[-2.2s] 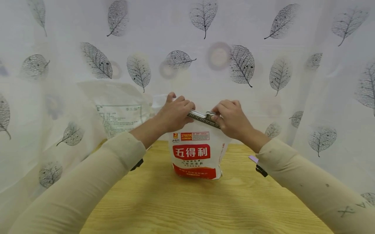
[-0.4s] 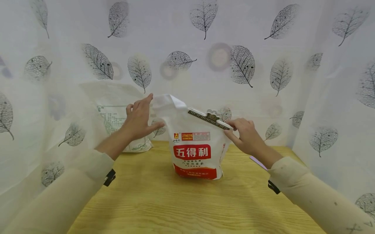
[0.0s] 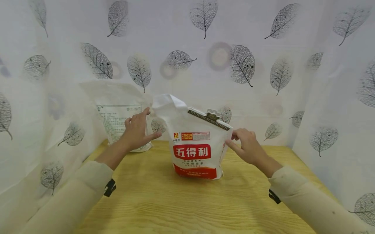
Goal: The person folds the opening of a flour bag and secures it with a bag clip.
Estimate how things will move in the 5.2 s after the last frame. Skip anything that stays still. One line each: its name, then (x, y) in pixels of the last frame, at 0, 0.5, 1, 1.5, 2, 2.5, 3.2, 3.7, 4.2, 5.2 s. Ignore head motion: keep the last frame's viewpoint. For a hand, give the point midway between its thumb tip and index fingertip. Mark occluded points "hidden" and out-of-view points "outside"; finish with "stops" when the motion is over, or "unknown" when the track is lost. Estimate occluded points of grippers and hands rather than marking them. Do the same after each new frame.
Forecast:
red and white flour bag: (194, 140) (194, 140) (194, 140) (194, 140) (194, 140) (195, 138) (197, 135) (198, 131) (198, 128) (198, 122)
metal bag clip: (210, 119) (210, 119) (210, 119) (210, 119) (210, 118) (211, 117) (212, 114) (212, 111) (212, 108) (211, 103)
left hand: (155, 121) (161, 138) (169, 149) (175, 157) (177, 159) (177, 159) (180, 155) (181, 151) (182, 146) (181, 143)
right hand: (228, 141) (227, 152) (223, 161) (220, 165) (216, 168) (215, 163) (217, 160) (218, 156) (219, 151) (218, 146)

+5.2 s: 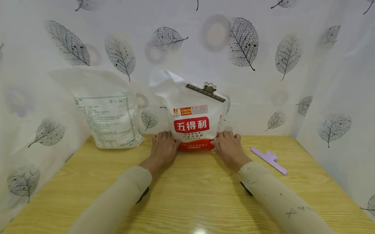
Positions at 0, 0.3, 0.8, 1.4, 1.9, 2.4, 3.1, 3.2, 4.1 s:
left hand: (175, 138) (175, 137) (174, 137) (162, 139) (149, 143) (134, 145) (118, 148) (116, 148) (105, 145)
right hand: (215, 140) (215, 139) (215, 140) (203, 148) (189, 151) (178, 154) (166, 155) (164, 155) (147, 155)

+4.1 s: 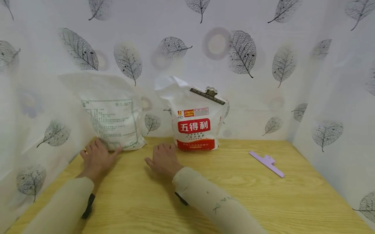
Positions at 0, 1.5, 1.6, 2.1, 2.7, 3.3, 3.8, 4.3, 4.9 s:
white bag with green print: (110, 112) (123, 115) (124, 115) (126, 116) (131, 117) (126, 121) (127, 122) (124, 124) (128, 126)
left hand: (110, 146) (117, 143) (118, 142) (121, 141) (128, 145) (120, 152) (118, 153) (115, 154) (118, 157)
right hand: (151, 157) (153, 152) (153, 152) (152, 148) (156, 147) (152, 146) (151, 147) (151, 153) (155, 155)

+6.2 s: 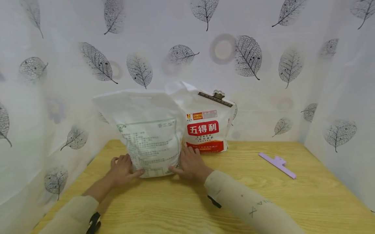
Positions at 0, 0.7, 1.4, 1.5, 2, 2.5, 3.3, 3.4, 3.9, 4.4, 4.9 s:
white bag with green print: (148, 133) (156, 133) (164, 134) (165, 134) (171, 134) (177, 134) (187, 134) (188, 134) (194, 135) (201, 135) (202, 136)
left hand: (140, 162) (147, 163) (154, 163) (155, 163) (160, 164) (166, 163) (175, 163) (176, 163) (182, 163) (188, 164) (179, 155)
right hand: (173, 159) (181, 163) (188, 164) (189, 164) (194, 164) (200, 166) (208, 165) (210, 165) (215, 166) (223, 172) (228, 160)

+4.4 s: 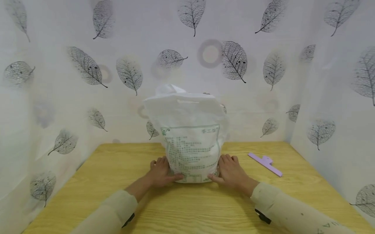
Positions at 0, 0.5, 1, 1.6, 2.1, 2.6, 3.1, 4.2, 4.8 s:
left hand: (179, 165) (169, 157) (158, 132) (157, 97) (188, 99) (186, 101) (192, 118) (184, 114) (185, 114)
right hand: (213, 172) (217, 160) (226, 138) (226, 128) (220, 131) (213, 138) (210, 135) (224, 137) (262, 154)

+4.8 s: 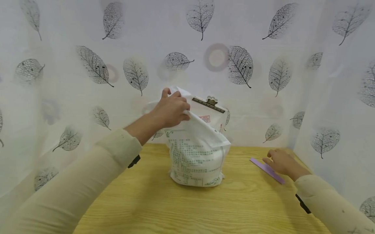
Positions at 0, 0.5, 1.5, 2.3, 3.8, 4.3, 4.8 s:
purple plastic bag clip: (267, 170) (266, 169) (242, 136) (224, 135) (208, 130) (215, 134) (219, 140)
left hand: (190, 116) (189, 116) (191, 116) (199, 117) (196, 112) (199, 116) (207, 125)
right hand: (265, 159) (271, 168) (247, 133) (230, 131) (219, 128) (229, 130) (227, 136)

